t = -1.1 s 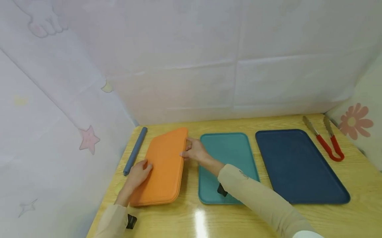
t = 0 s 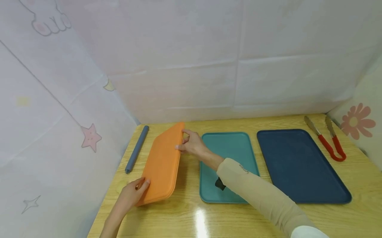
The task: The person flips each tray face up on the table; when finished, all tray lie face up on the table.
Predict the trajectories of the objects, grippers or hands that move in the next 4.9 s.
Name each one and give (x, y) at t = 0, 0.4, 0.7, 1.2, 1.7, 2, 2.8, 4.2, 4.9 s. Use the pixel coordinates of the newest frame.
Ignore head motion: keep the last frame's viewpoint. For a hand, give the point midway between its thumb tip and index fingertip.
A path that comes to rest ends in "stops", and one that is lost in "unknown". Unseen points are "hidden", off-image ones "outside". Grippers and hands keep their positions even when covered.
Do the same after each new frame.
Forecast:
orange tray: (162, 165) (162, 164) (163, 162) (163, 161) (164, 158) (165, 156) (163, 161) (158, 165) (159, 167)
left hand: (142, 179) (144, 183) (149, 184) (159, 186) (159, 185) (158, 183) (149, 179) (122, 174) (120, 169)
right hand: (174, 138) (172, 136) (172, 136) (172, 135) (171, 132) (169, 130) (162, 126) (179, 158) (182, 162)

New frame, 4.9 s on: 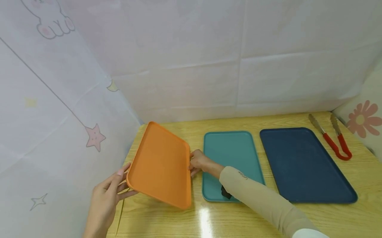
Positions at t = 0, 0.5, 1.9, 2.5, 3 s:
left hand: (123, 168) (129, 152) (139, 152) (140, 155) (140, 157)
right hand: (184, 162) (185, 160) (188, 148) stops

